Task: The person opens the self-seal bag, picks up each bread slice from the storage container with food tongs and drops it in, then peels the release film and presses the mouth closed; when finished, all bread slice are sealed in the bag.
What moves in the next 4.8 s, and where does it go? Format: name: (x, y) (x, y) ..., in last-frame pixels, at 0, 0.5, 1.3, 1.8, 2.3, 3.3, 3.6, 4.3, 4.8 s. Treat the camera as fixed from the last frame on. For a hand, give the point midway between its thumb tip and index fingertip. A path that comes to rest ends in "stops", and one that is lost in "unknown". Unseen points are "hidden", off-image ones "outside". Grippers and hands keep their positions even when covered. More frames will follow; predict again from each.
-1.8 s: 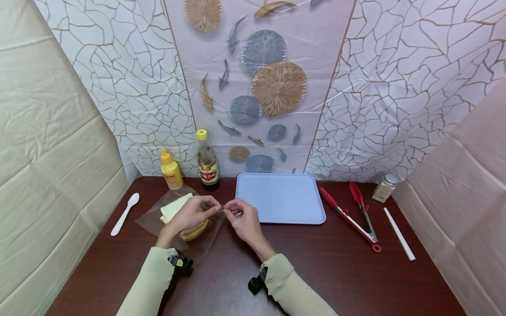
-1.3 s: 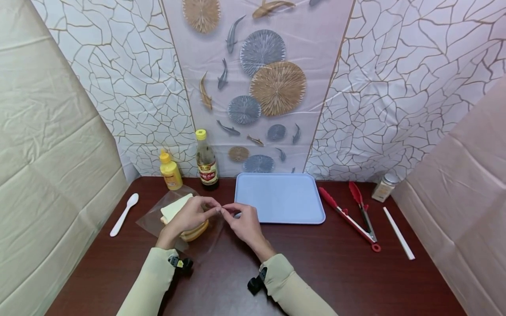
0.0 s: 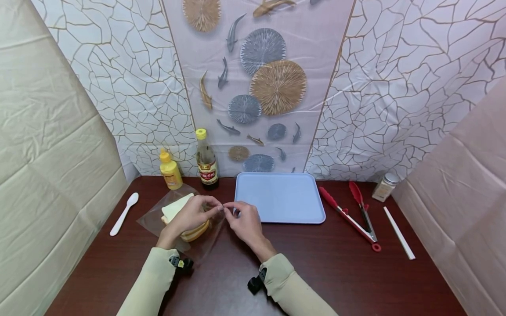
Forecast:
thin clear release film strip: hidden hidden hidden hidden hidden hidden hidden (224, 210) (240, 222)
left hand: (228, 208) (228, 210) (231, 206) (222, 201) (227, 203) (227, 204) (227, 203) (221, 198) (218, 198)
right hand: (228, 207) (230, 209) (233, 208) (233, 207) (229, 204) (232, 207) (231, 206) (234, 210) (259, 224)

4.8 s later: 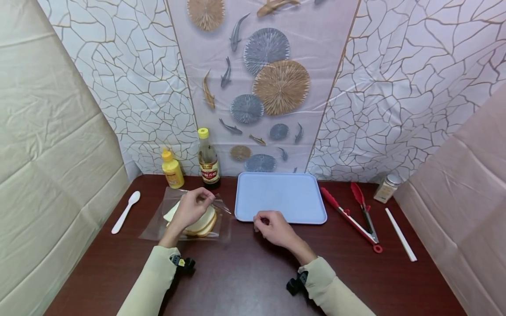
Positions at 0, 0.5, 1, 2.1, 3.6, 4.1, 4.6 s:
clear self-seal bag with bread slices: (190, 218) (191, 219) (192, 218) (188, 218) (250, 205) (247, 201) (253, 199)
thin clear release film strip: (242, 222) (262, 231) (275, 235) (278, 238) stops
left hand: (219, 197) (218, 202) (218, 203) (212, 179) (222, 176) (221, 164) (224, 160)
right hand: (261, 224) (294, 234) (311, 237) (242, 248) (278, 184) (283, 178) (297, 171)

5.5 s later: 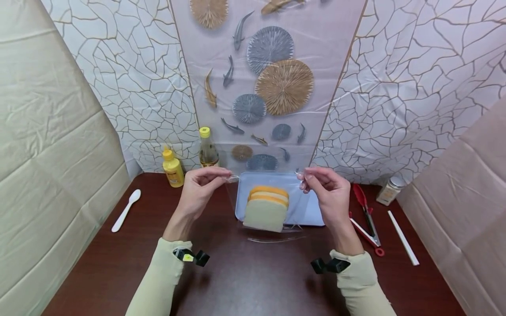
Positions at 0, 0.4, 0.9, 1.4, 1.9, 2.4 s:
clear self-seal bag with bread slices: (266, 205) (264, 214) (267, 214) (269, 212) (240, 211) (192, 228)
left hand: (233, 176) (229, 180) (233, 180) (236, 182) (206, 182) (178, 183)
right hand: (310, 173) (313, 183) (310, 185) (309, 179) (277, 185) (232, 188)

